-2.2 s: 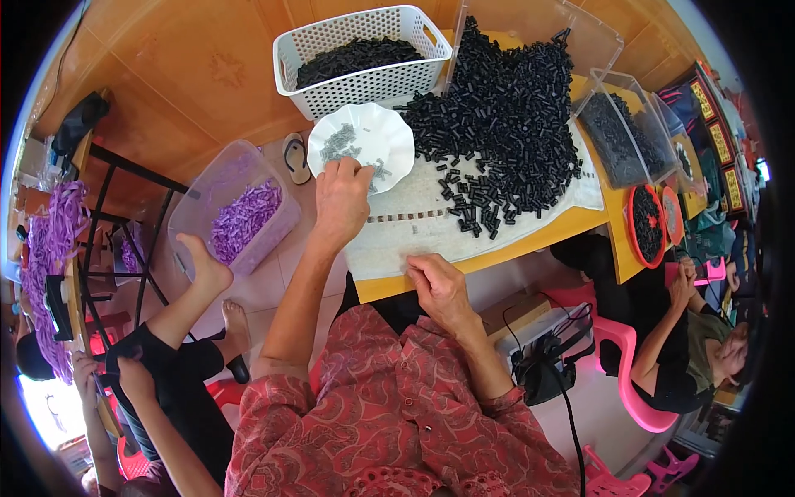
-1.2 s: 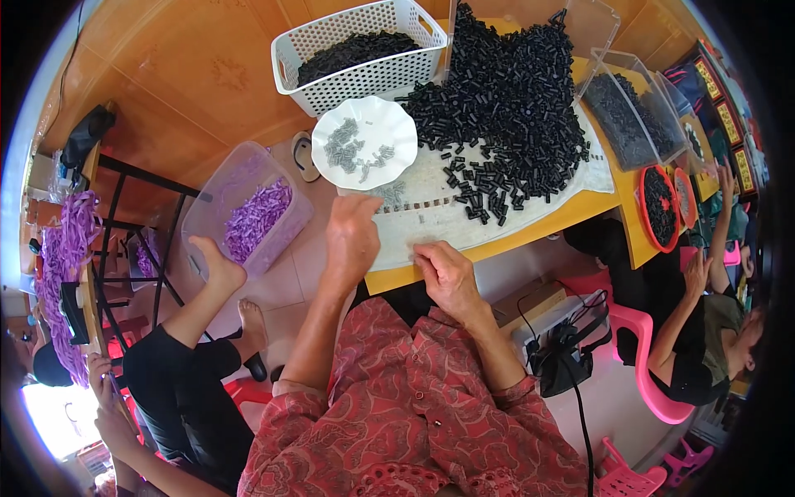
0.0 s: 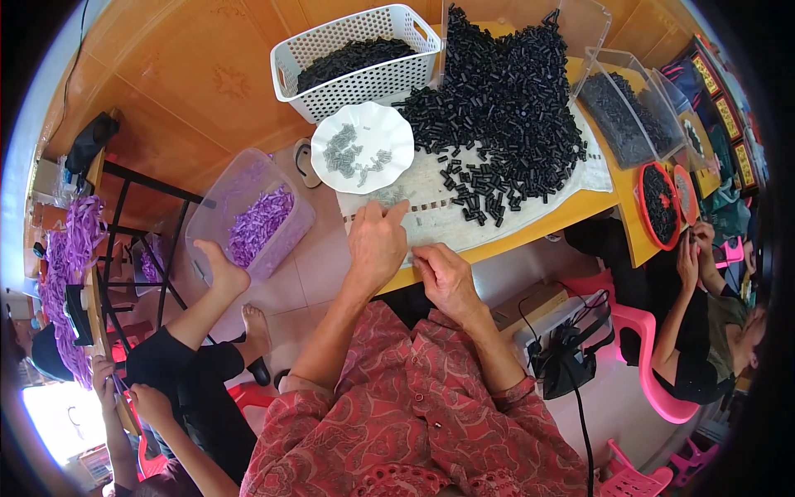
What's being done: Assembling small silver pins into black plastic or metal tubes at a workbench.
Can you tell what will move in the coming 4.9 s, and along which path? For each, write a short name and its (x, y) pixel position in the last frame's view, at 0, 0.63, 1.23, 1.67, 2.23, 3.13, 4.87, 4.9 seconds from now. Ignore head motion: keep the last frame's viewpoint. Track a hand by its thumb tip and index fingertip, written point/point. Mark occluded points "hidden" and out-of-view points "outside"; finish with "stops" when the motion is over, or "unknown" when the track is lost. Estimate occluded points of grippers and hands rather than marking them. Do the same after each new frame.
left hand: (391, 225)/(402, 201) (376, 239)/(386, 217) (366, 230)/(376, 207) (373, 238)/(384, 217) (375, 241)/(386, 223) (386, 234)/(396, 219) stops
right hand: (419, 262)/(418, 254) (420, 261)/(419, 253) (421, 260)/(419, 252) (421, 261)/(419, 253) (420, 261)/(419, 253) (421, 261)/(420, 253) (415, 246)/(416, 239) (414, 244)/(414, 238)

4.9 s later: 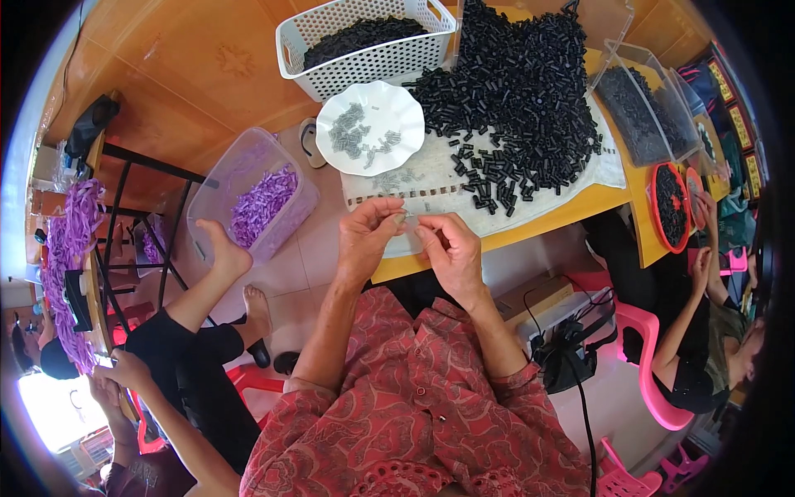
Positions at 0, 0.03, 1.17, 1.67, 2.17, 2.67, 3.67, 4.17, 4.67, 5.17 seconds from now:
small tangle of silver pins: (410, 220) (410, 220) (402, 218) (394, 219) (405, 222) (406, 221) (405, 226) (398, 225) (399, 224) (384, 216)
left hand: (397, 217)/(399, 203) (397, 217)/(399, 203) (386, 214)/(391, 205) (386, 222)/(391, 212) (398, 224)/(402, 215) (401, 224)/(401, 224) (395, 229)/(394, 226) (393, 226)/(395, 226) (394, 228)/(394, 227) (380, 220)/(379, 207)
right hand: (422, 232)/(424, 225) (421, 230)/(422, 224) (417, 222)/(420, 221) (418, 220)/(420, 220) (415, 221)/(414, 220) (411, 223)/(415, 221) (408, 227)/(412, 226) (421, 211)/(421, 206) (407, 223)/(409, 220) (412, 219)/(413, 215)

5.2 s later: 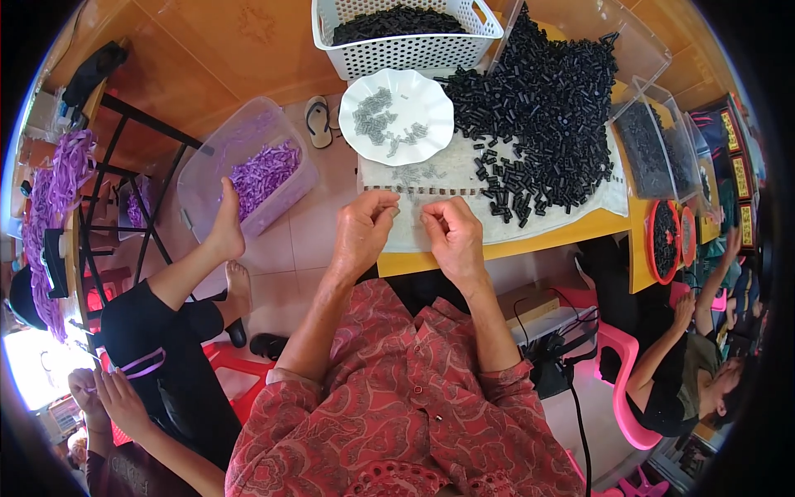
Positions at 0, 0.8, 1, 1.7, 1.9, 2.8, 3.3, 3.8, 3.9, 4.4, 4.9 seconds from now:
left hand: (393, 212)/(394, 198) (397, 210)/(399, 198) (406, 210)/(401, 203) (399, 216)/(403, 206) (406, 218)/(410, 207) (396, 222)/(403, 214) (402, 222)/(405, 214) (403, 226)/(401, 221) (400, 226)/(399, 220) (399, 218)/(397, 216) (412, 216)/(412, 211)
right hand: (427, 215)/(429, 212) (470, 237)/(471, 228) (468, 238)/(469, 230) (465, 239)/(466, 231) (457, 236)/(458, 228) (438, 226)/(428, 211) (436, 231)/(425, 221) (434, 232)/(425, 222) (435, 232)/(426, 222) (436, 233)/(429, 220) (430, 230)/(436, 225)

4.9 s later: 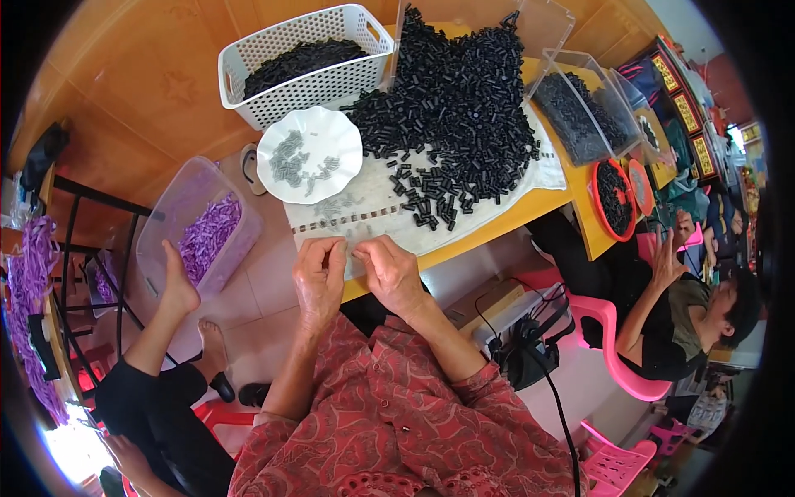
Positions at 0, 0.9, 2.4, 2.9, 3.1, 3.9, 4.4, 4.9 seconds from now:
left hand: (340, 247)/(340, 242) (321, 259)/(332, 245) (330, 333)/(321, 218) (327, 273)/(341, 250) (343, 280)/(354, 273) (350, 288)/(357, 278) stops
right hand: (361, 256)/(364, 250) (344, 313)/(339, 258) (331, 310)/(320, 207) (404, 150)/(409, 120) (457, 73)/(461, 60) (455, 59)/(476, 40) (460, 63)/(465, 45) (463, 54)/(466, 46)

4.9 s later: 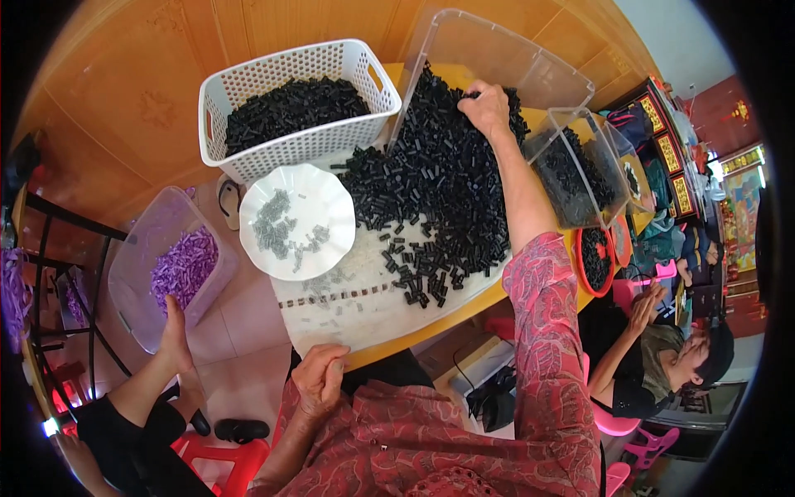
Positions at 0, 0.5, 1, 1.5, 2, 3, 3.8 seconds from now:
handful of black tubes: (471, 96) (435, 199) (433, 222) hidden hidden hidden hidden
small black tube: hidden hidden hidden hidden hidden (357, 235) (391, 309)
right hand: (464, 105)/(467, 96) (427, 208)/(428, 195) (420, 227)/(419, 217) (450, 200)/(449, 178) (453, 207)/(446, 196) (363, 236)/(362, 229) (387, 314)/(396, 308)

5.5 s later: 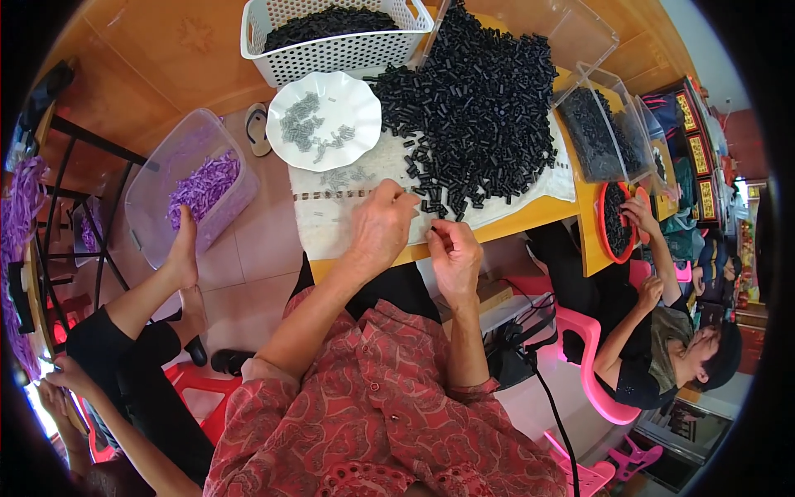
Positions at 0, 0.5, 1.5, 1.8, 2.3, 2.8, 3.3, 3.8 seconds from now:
small black tube: hidden hidden (331, 246) (336, 250) (344, 257) (345, 257) (346, 262) (351, 268)
small silver pin: hidden hidden hidden hidden (370, 248) (367, 257) (355, 268) (357, 273)
left hand: (409, 210)/(412, 200) (407, 223)/(411, 208) (328, 256)/(328, 237) (335, 262)/(334, 238) (346, 269)/(344, 245) (346, 270)/(346, 247) (349, 275)/(343, 253) (354, 280)/(348, 258)
right hand: (433, 232)/(436, 222) (434, 228)/(439, 219) (366, 238)/(364, 232) (361, 237)/(363, 234) (375, 245)/(381, 242) (373, 262)/(374, 264) (363, 273)/(366, 274) (362, 278)/(365, 277)

